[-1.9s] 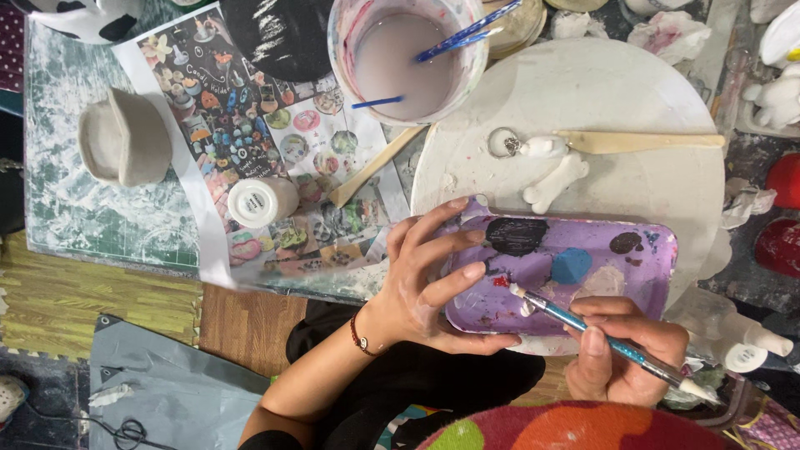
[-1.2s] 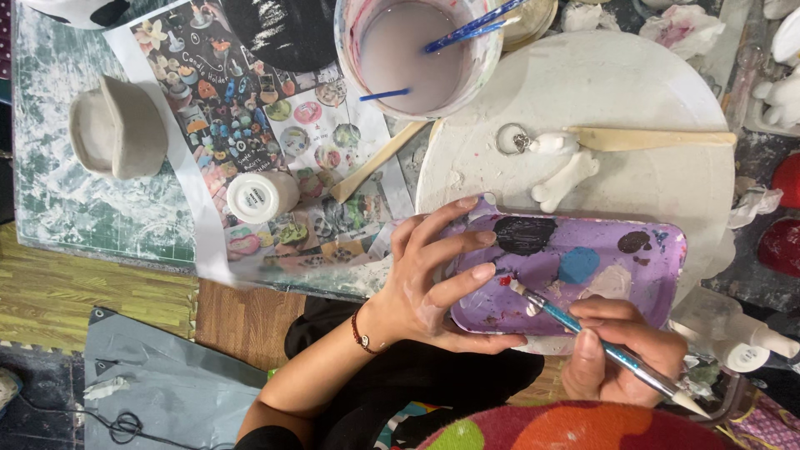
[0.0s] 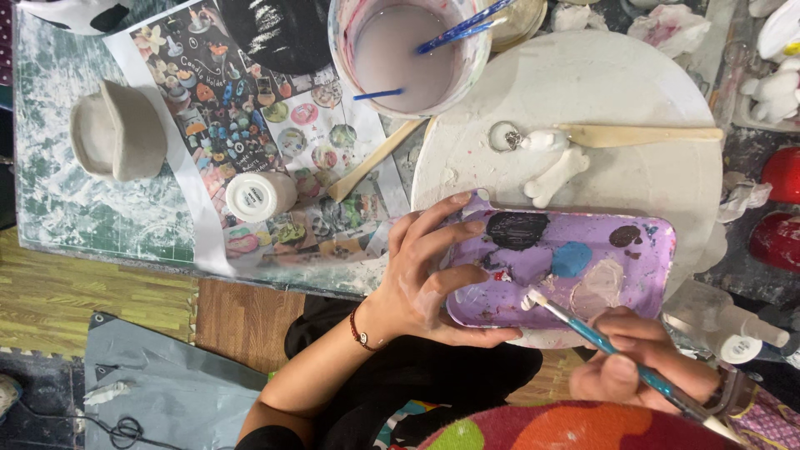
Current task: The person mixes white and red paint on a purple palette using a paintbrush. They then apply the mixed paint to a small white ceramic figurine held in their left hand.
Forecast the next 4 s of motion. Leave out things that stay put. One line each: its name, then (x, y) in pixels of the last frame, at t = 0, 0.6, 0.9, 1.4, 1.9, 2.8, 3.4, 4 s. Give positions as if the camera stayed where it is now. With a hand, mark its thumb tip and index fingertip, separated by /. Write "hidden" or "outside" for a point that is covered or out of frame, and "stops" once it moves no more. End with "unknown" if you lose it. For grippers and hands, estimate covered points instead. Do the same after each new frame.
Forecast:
teal-handled paintbrush: (629, 364) (642, 366) (638, 359) (620, 350) (603, 337) (548, 327) (697, 241) (779, 215)
bright red paint jar: (781, 176) (781, 176) (781, 176) (781, 176) (781, 176) (781, 176) (785, 136) (793, 171)
left hand: (516, 336)/(480, 269) (513, 328)/(477, 266) (511, 329)/(478, 264) (513, 325)/(509, 274) (508, 365)/(503, 310) (544, 366)/(551, 345) (703, 264)/(652, 249) outside/(799, 201)
right hand: (615, 360)/(632, 338) (653, 376)/(647, 353) (653, 353)/(652, 336) (626, 351)/(644, 326) (595, 350)/(605, 338) (489, 352)/(557, 358) outside outside

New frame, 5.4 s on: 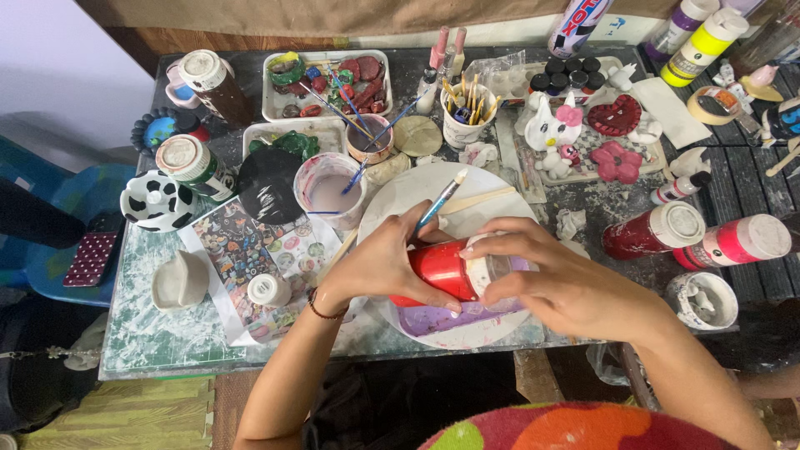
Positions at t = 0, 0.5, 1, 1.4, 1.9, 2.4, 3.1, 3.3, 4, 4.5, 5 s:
teal-handled paintbrush: (431, 212) (412, 212) (400, 216) (374, 221) (353, 212) (364, 197) (344, 293) (350, 302) (351, 300) (349, 302) (344, 304)
bright red paint jar: (438, 271) (436, 258) (425, 262) (412, 270) (407, 243) (419, 221) (419, 289) (425, 294) stops
white jar lid: (482, 265) (471, 251) (457, 254) (497, 200) (463, 213) stops
thin yellow paintbrush: hidden hidden hidden hidden hidden (457, 86) (542, 328) (488, 337) (433, 318) (440, 319) (439, 320)
left hand: (454, 309)/(433, 238) (443, 297)/(421, 224) (430, 302)/(403, 233) (410, 310)/(397, 231) (413, 280)/(373, 220) (431, 254)/(384, 208) (418, 313)/(358, 292) (419, 314)/(361, 299) (423, 319)/(363, 299) (420, 317)/(361, 299) (418, 320)/(356, 302)
right hand: (509, 300)/(490, 291) (498, 278)/(471, 252) (461, 297)/(450, 217) (482, 228)/(487, 181) (474, 156)/(476, 142) (449, 64)/(447, 67) (574, 331)/(581, 315) (520, 352)/(523, 347) (441, 325)/(440, 317) (463, 325)/(458, 320) (471, 328)/(466, 321)

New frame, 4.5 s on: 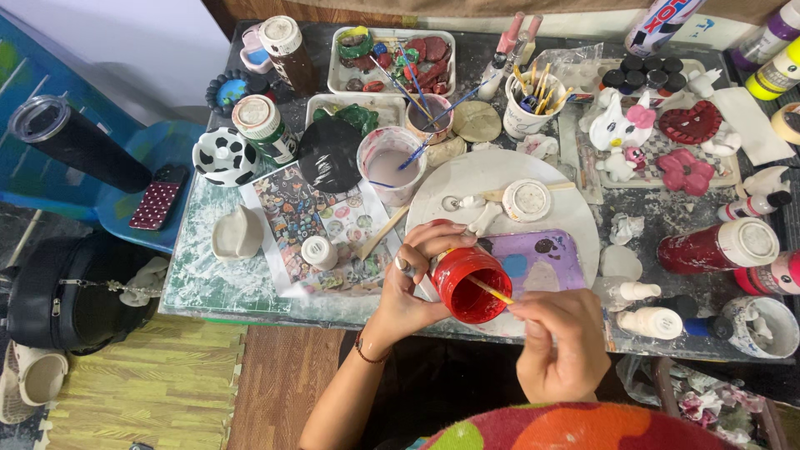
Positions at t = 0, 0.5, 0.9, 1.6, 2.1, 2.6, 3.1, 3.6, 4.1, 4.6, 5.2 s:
teal-handled paintbrush: (408, 271) (402, 272) (388, 274) (377, 265) stops
bright red paint jar: (469, 283) (467, 283) (449, 280) stops
thin yellow paintbrush: (502, 297) (500, 299) (586, 338) (555, 317) (555, 319) (554, 320) (552, 320) (550, 319) stops
left hand: (475, 296)/(421, 270) (472, 298)/(416, 272) (457, 296)/(400, 274) (453, 291)/(400, 260) (452, 293)/(401, 263) (457, 292)/(405, 258) (460, 295)/(408, 265) (457, 293)/(413, 257) stops
right hand: (526, 306)/(522, 302) (533, 311)/(528, 304) (670, 352)/(640, 349) (591, 327)/(592, 326) (588, 327)/(588, 325) (587, 330)/(590, 325) (580, 329)/(584, 325) (580, 330)/(584, 323) (578, 327)/(582, 320) (574, 328)/(576, 317) (577, 330)/(573, 314)

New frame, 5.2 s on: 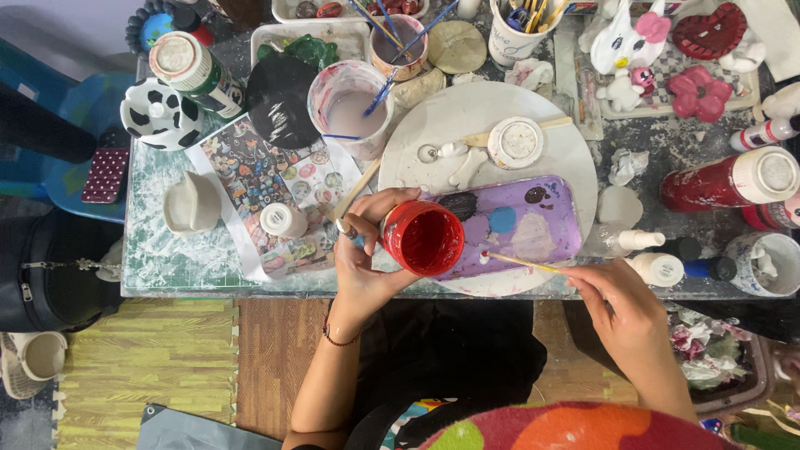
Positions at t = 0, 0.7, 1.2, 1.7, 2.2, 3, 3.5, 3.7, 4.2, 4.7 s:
right hand: (574, 281)/(571, 264) (575, 289)/(570, 269) (573, 291)/(566, 270) (571, 287)/(564, 267) (571, 278)/(563, 258) (571, 272)/(567, 255) (570, 269)/(569, 253) (571, 270)/(568, 253) (565, 269)/(567, 255) (567, 267)/(564, 250)

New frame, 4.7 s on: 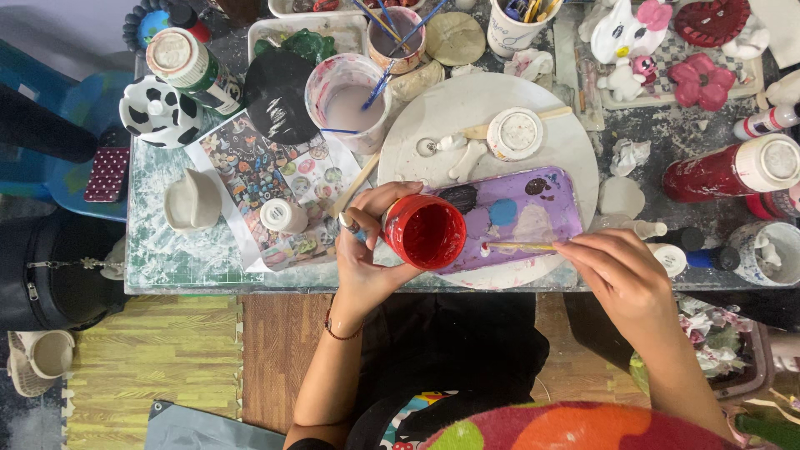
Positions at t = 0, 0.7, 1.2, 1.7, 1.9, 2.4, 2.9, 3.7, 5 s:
thin yellow paintbrush: (542, 247) (540, 248) (537, 242) (534, 235) (534, 234) (534, 235) (516, 238) stops
left hand: (441, 252)/(387, 214) (442, 253)/(384, 216) (440, 252)/(380, 221) (439, 253)/(376, 226) (438, 255)/(379, 222) (440, 255)/(380, 219) (438, 255)/(379, 224) (440, 256)/(386, 214) (440, 255)/(383, 209)
right hand: (568, 259)/(565, 242) (559, 259)/(561, 245) (560, 255)/(555, 240) (564, 248)/(551, 234) (564, 248)/(554, 235) (549, 250)/(551, 226) (538, 248)/(531, 233) (536, 248)/(532, 235) (531, 244)/(528, 232)

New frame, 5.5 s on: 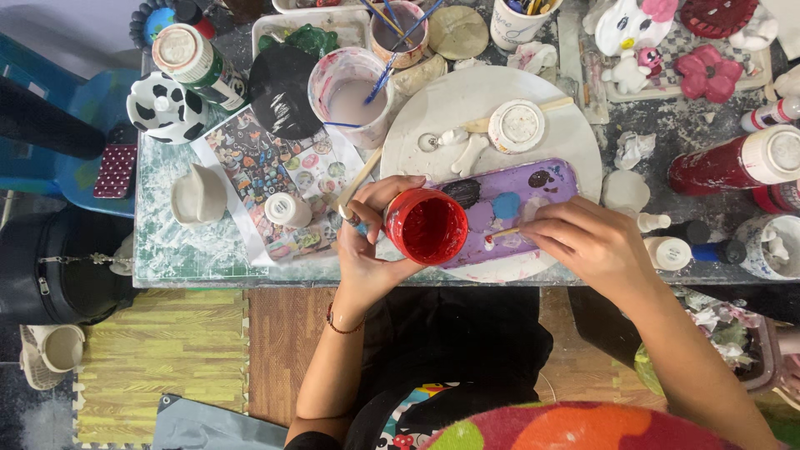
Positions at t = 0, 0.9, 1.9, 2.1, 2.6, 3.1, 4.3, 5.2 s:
teal-handled paintbrush: (356, 222) (355, 223) (322, 227) (303, 227) (298, 230) (332, 241) (436, 158) (232, 221)
bright red paint jar: (428, 225) (426, 226) (383, 229) (358, 225) (339, 227) (384, 252) (669, 102) (625, 130)
thin yellow paintbrush: (514, 230) (513, 230) (521, 174) (486, 80) (417, 40) stops
left hand: (442, 249)/(380, 218) (442, 250)/(375, 226) (409, 249)/(348, 232) (393, 243)/(333, 232) (381, 244)/(323, 226) (426, 278)/(363, 240) (437, 180)/(471, 179) (290, 233)/(230, 216)
right hand: (532, 236)/(531, 227) (530, 236)/(527, 227) (529, 192)/(540, 179) (494, 91)/(507, 86) (413, 29)/(404, 8) (440, 296)/(436, 201) (631, 130)/(700, 75) (411, 239)/(399, 200)

